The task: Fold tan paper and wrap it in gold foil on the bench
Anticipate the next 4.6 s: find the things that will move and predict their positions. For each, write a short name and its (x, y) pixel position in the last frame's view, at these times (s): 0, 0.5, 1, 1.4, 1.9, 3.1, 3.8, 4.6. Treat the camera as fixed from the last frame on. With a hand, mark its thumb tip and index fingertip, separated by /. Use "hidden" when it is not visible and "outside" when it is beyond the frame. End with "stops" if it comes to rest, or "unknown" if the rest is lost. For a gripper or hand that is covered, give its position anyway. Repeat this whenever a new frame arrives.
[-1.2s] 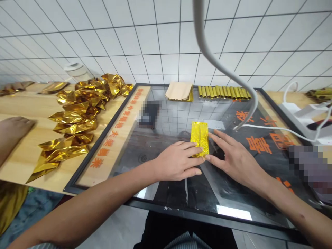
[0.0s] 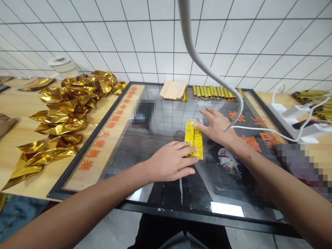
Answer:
folded gold foil sheet: (193, 140) (193, 140) (196, 140) (195, 140) (195, 140) (195, 139) (195, 145) (196, 148)
left hand: (195, 173)/(197, 161) (194, 172)/(198, 160) (191, 148)/(198, 143) (194, 137)/(202, 131) (195, 137)/(201, 132) (188, 127)/(189, 122) (189, 127)/(188, 120) (192, 126)/(185, 130)
right hand: (195, 124)/(200, 111) (198, 123)/(199, 111) (213, 134)/(200, 128) (215, 137)/(200, 130) (222, 151)/(203, 146) (212, 131)/(210, 132) (196, 128)/(199, 130) (191, 131)/(196, 134)

